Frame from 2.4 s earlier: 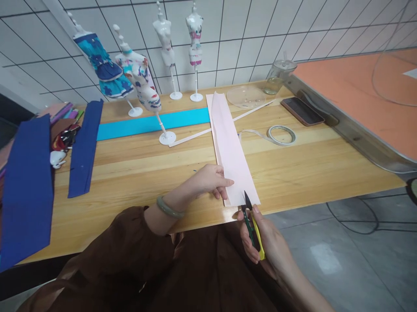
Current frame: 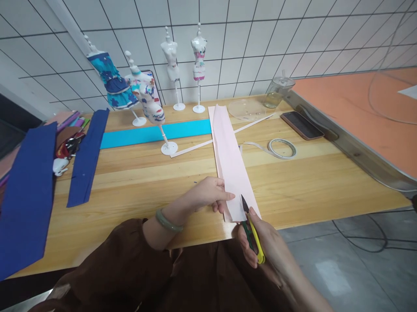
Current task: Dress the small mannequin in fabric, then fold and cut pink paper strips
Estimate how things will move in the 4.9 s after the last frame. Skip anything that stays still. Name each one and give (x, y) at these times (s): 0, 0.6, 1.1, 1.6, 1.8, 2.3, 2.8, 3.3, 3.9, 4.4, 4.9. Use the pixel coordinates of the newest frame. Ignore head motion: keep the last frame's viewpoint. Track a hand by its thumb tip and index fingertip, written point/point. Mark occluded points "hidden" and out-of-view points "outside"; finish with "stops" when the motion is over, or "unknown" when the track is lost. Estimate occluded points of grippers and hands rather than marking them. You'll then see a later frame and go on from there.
yellow-handled thread snips: (251, 231) (278, 242) (264, 235) (256, 225) (255, 221) (255, 225) (253, 220) (252, 220) (252, 214) (250, 208) (249, 208)
right hand: (249, 208)/(246, 246) (272, 218)/(258, 240) (256, 213)/(247, 237) (248, 202)/(240, 227) (247, 200)/(246, 238) (246, 201)/(247, 239) (245, 198)/(245, 235) (245, 196)/(245, 235) (243, 193)/(243, 228) (242, 188)/(237, 219) (239, 189)/(236, 216)

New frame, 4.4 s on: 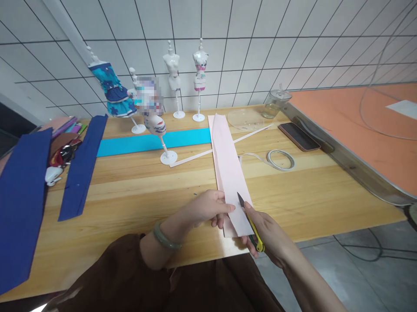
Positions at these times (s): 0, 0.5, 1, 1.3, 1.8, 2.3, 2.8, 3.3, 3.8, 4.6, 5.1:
yellow-handled thread snips: (251, 224) (251, 224) (249, 218) (250, 220) (249, 217) (248, 215) (248, 214) (247, 213) (246, 212) (246, 214) (244, 207)
left hand: (239, 208)/(235, 211) (239, 208)/(234, 211) (238, 208)/(233, 212) (239, 208)/(235, 211) (238, 207)/(235, 212) (238, 208)/(234, 212) (238, 208)/(235, 212) (238, 208)/(235, 212) (238, 208)/(234, 212) (230, 182)/(224, 186) (228, 183)/(223, 185)
right hand: (243, 203)/(238, 235) (240, 204)/(237, 232) (241, 198)/(237, 225) (242, 199)/(240, 225) (240, 198)/(238, 225) (239, 196)/(236, 222) (239, 196)/(237, 224) (240, 195)/(236, 224) (240, 196)/(236, 224) (240, 195)/(241, 223) (236, 190)/(236, 212)

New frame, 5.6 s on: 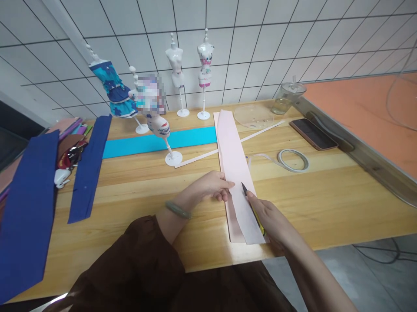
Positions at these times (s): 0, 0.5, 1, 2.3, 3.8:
yellow-handled thread snips: (254, 211) (254, 210) (252, 203) (248, 194) (246, 187)
right hand: (246, 193)/(239, 212) (244, 193)/(240, 213) (243, 186)/(236, 204) (241, 179)/(236, 197) (239, 173)/(237, 190)

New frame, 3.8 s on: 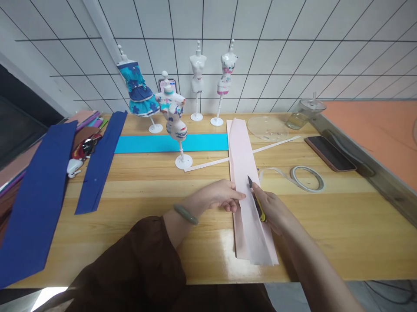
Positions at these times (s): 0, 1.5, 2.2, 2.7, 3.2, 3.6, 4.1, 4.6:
yellow-handled thread snips: (257, 201) (255, 194) (253, 188) (252, 184) (252, 182) (252, 180) (251, 177) (250, 175)
right hand: (250, 185)/(247, 202) (246, 179)/(245, 194) (247, 174)/(246, 190) (246, 170)/(246, 187) (245, 169)/(244, 185) (245, 167)/(245, 182) stops

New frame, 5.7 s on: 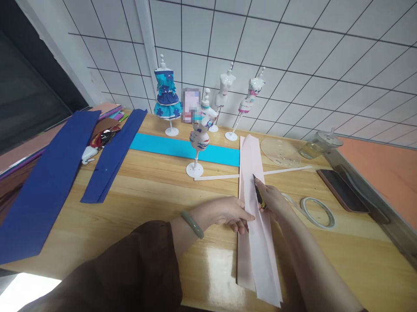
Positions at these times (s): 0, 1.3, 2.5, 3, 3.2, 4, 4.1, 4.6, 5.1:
yellow-handled thread snips: (259, 193) (258, 184) (257, 180) (258, 179) (257, 177) (257, 177) (257, 177) (272, 195) (275, 228)
right hand: (253, 180)/(255, 194) (256, 173)/(255, 186) (255, 170)/(255, 183) (255, 169)/(253, 180) (255, 167)/(253, 177) (253, 167)/(253, 176) (252, 167)/(253, 177) (268, 182)/(264, 196) (264, 238)/(274, 246)

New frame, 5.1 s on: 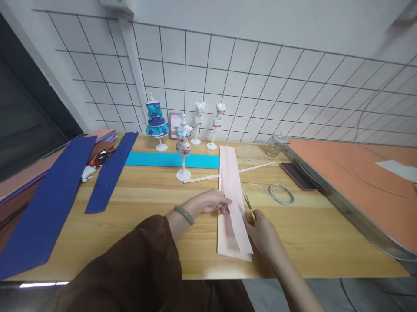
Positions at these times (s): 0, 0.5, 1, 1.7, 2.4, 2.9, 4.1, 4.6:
yellow-handled thread snips: (250, 210) (246, 213) (287, 269) (263, 260) (287, 241) (256, 221) (246, 220) hidden
wide folded pink paper strip: (231, 198) (232, 202) (255, 248) (248, 245) (244, 236) (241, 227) (239, 223) (238, 222)
left hand: (233, 204)/(228, 204) (229, 207)/(224, 207) (255, 285)/(246, 287) (224, 206)/(233, 207) (224, 211)/(229, 210) (224, 204)/(225, 209) (221, 198)/(225, 200) (220, 198)/(225, 200)
right hand: (244, 220)/(252, 223) (242, 226)/(245, 225) (280, 288)/(289, 290) (254, 272)/(263, 277) (265, 248)/(277, 256) (260, 218)/(253, 224) (246, 210)/(238, 224) unknown

